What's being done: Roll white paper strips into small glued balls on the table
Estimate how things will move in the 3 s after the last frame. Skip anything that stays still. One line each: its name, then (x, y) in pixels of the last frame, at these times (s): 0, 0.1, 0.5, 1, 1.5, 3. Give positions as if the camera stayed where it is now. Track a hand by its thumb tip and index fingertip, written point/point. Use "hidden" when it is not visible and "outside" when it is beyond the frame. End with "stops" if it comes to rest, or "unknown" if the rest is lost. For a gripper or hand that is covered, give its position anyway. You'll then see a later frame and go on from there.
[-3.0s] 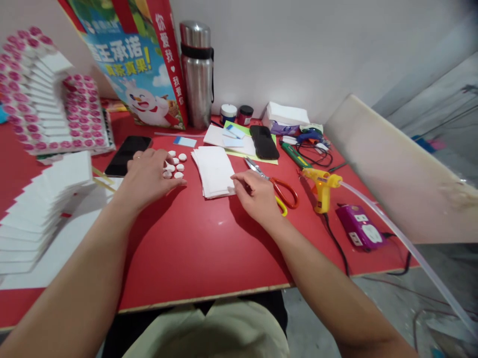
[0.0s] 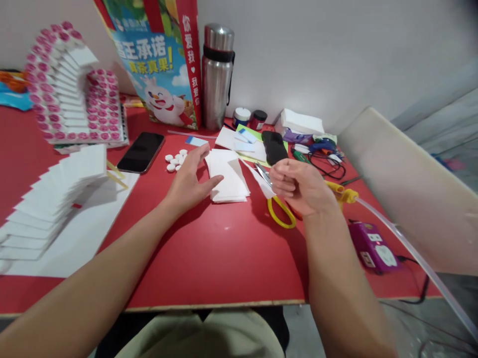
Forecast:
white paper sheet: (260, 181) (254, 183) (236, 175) (253, 185) (237, 194) (235, 201)
left hand: (220, 177)/(213, 144) (220, 178)/(213, 146) (217, 175)/(214, 151) (214, 161)/(217, 149) (227, 184)/(231, 171) (220, 174)/(220, 174)
right hand: (276, 167)/(284, 173) (263, 169)/(269, 170) (248, 196)/(247, 182) (266, 174)/(264, 171) (237, 186)/(237, 178) (243, 187)/(230, 186)

